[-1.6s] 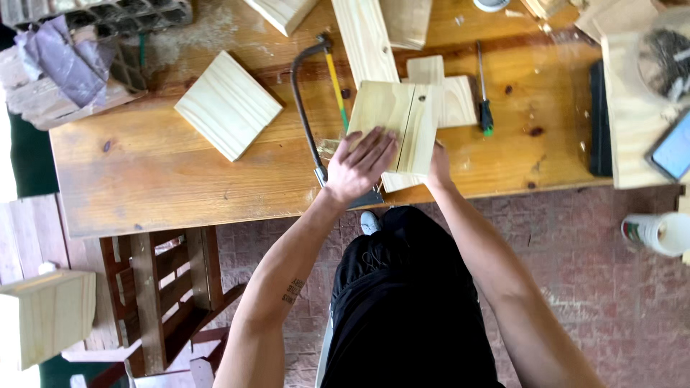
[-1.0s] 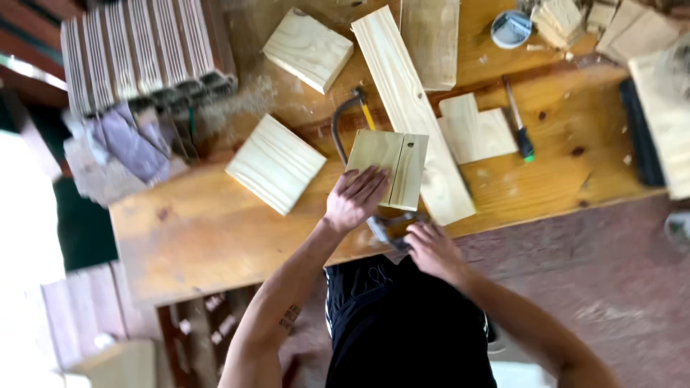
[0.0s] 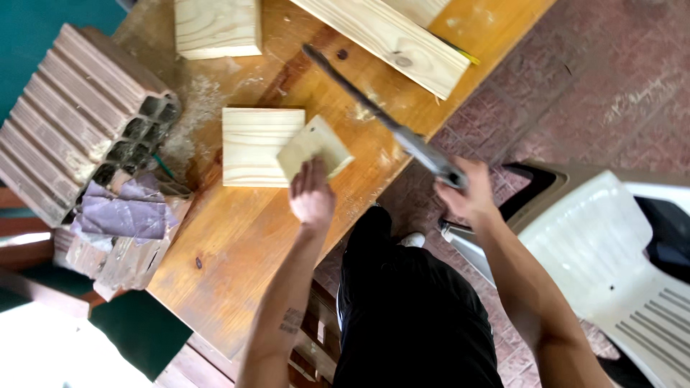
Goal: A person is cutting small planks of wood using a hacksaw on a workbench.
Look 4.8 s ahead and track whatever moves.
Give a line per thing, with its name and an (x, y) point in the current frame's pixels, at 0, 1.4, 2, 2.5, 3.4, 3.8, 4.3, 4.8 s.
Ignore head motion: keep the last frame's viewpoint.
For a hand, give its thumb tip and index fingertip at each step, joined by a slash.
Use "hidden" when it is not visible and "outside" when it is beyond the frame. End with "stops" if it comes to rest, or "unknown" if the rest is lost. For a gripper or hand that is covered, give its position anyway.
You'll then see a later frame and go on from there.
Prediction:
small square wooden plank with a dark knot and cut line: (315, 152) (397, 136) (397, 136) (396, 136) (400, 139) stops
metal hacksaw with a yellow and green blade: (382, 115) (437, 151) (432, 146) (451, 148) (422, 142) (426, 145) (429, 146) (437, 162)
left hand: (317, 180)/(318, 159) (404, 169)/(378, 141) (407, 167)/(379, 140) (383, 130)/(365, 117) (391, 130)/(367, 115) stops
right hand: (434, 188)/(442, 183) (457, 228)/(463, 230) (451, 223)/(454, 224) (452, 227)/(449, 222) (445, 217)/(451, 222) (444, 223)/(450, 223) (449, 219)/(452, 224) (454, 237)/(462, 244)

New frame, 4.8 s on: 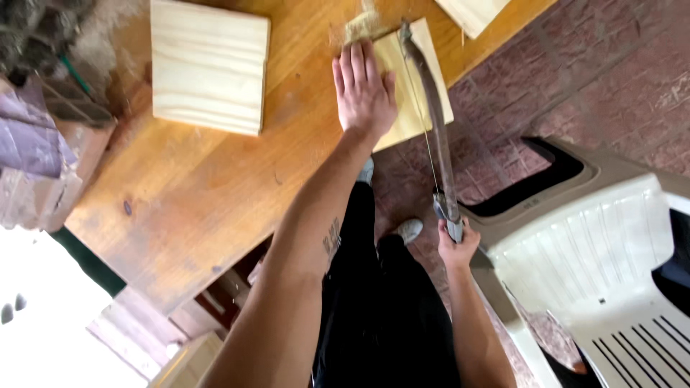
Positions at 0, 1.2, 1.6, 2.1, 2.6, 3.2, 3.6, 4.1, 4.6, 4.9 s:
metal hacksaw with a yellow and green blade: (440, 128) (450, 132) (448, 96) (453, 120) (455, 125) (458, 114) (450, 104) (463, 75) (456, 100) (453, 103)
left hand: (392, 70)/(364, 41) (389, 62)/(362, 33) (395, 72)/(372, 38) (391, 65)/(366, 35) (397, 67)/(372, 34) (403, 87)/(385, 50) (403, 83)/(381, 46) (402, 76)/(379, 42) stops
right hand: (441, 221)/(448, 231) (445, 225)/(450, 230) (440, 193)/(441, 204) (448, 216)/(450, 223) (442, 227)/(446, 240) (431, 205)/(434, 225) (426, 206)/(430, 213) (433, 168)/(434, 167) (434, 198)/(440, 207) (444, 203)/(446, 215)

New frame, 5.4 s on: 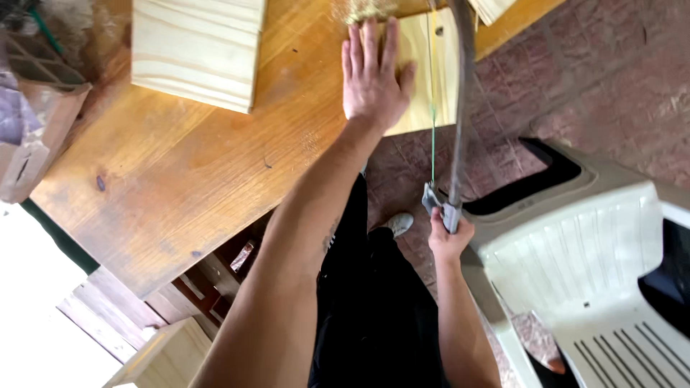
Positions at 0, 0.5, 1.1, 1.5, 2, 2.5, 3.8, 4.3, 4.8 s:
metal hacksaw with a yellow and green blade: (464, 106) (459, 75) (458, 110) (457, 92) (466, 111) (471, 114) (490, 79) (470, 110) (472, 103)
right hand: (437, 208)/(438, 215) (431, 181)/(433, 186) (432, 221)/(432, 235) (436, 216)/(436, 237) (442, 225)/(443, 242) (431, 217)/(429, 221) (441, 173)/(441, 179) (428, 215)/(425, 225) (431, 207)/(431, 219)

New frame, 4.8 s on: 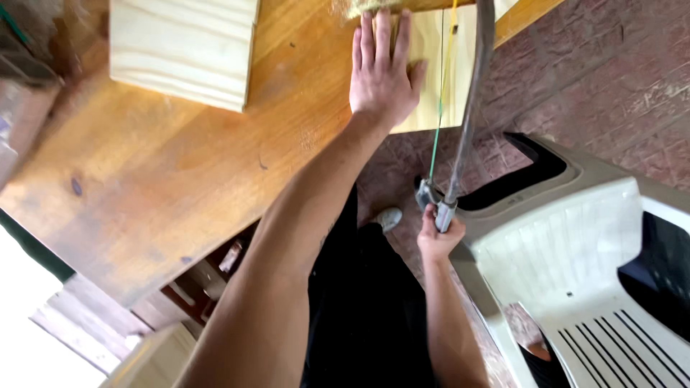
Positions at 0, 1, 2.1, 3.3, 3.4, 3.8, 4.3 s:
small square wooden plank with a dark knot and cut line: (420, 70) (420, 68) hidden (438, 76) (438, 68) (440, 69) (438, 50)
metal hacksaw with a yellow and green blade: (473, 102) (480, 103) (474, 111) (507, 89) (501, 94) (501, 76) (492, 89)
right hand: (430, 206)/(430, 218) (428, 198)/(429, 209) (446, 203)/(444, 201) (435, 178)/(431, 183) (430, 189)/(427, 198) (437, 168)/(435, 171) (430, 199)/(430, 201)

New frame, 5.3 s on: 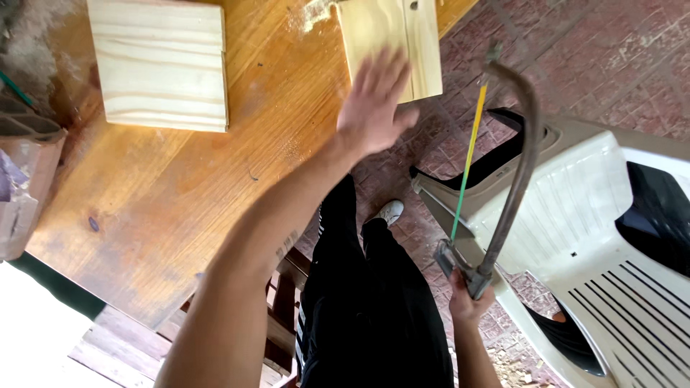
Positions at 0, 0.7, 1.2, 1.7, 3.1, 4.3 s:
small square wooden plank with a dark knot and cut line: (390, 48) (370, 101) (333, 85) (345, 71) (346, 89) (382, 65)
metal hacksaw with a yellow and green blade: (525, 167) (613, 109) (531, 88) (456, 102) (547, 106) (420, 79)
left hand: (410, 110)/(400, 48) (342, 94)/(353, 56) (304, 50)/(313, 28) (343, 88)/(325, 45) (361, 93)/(357, 90) (363, 60)/(361, 21)
right hand: (453, 273)/(455, 272) (477, 246)/(478, 249) (453, 224)/(452, 237) (422, 220)/(427, 229) (454, 225)/(456, 222) (408, 193)/(410, 190)

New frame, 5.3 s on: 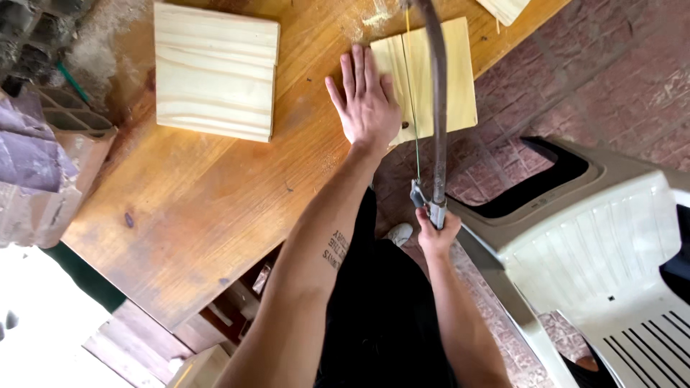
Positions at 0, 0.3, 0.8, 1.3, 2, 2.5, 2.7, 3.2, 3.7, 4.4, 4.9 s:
small square wooden plank with a dark knot and cut line: (420, 82) (424, 80) (423, 83) (427, 97) (427, 93) (428, 98) (429, 104) (429, 98) (428, 87) (427, 96) (425, 86)
metal hacksaw with a yellow and green blade: (440, 102) (444, 106) (449, 115) (462, 122) (453, 124) (453, 105) (447, 138) (459, 104) (453, 120) (459, 79) (456, 101)
left hand: (386, 73)/(364, 45) (392, 78)/(379, 45) (392, 84)/(377, 50) (400, 92)/(388, 55) (403, 91)/(390, 54) (401, 93)/(389, 57) (401, 93)/(388, 57) stops
right hand: (420, 209)/(423, 211) (421, 208)/(427, 221) (424, 215)/(427, 226) (424, 226)/(426, 228) (426, 232)/(429, 232) (427, 209)/(429, 212) (436, 240)/(437, 243) (430, 201)/(431, 201) (430, 225)/(431, 229) (427, 181)/(428, 183) (435, 207)/(434, 206)

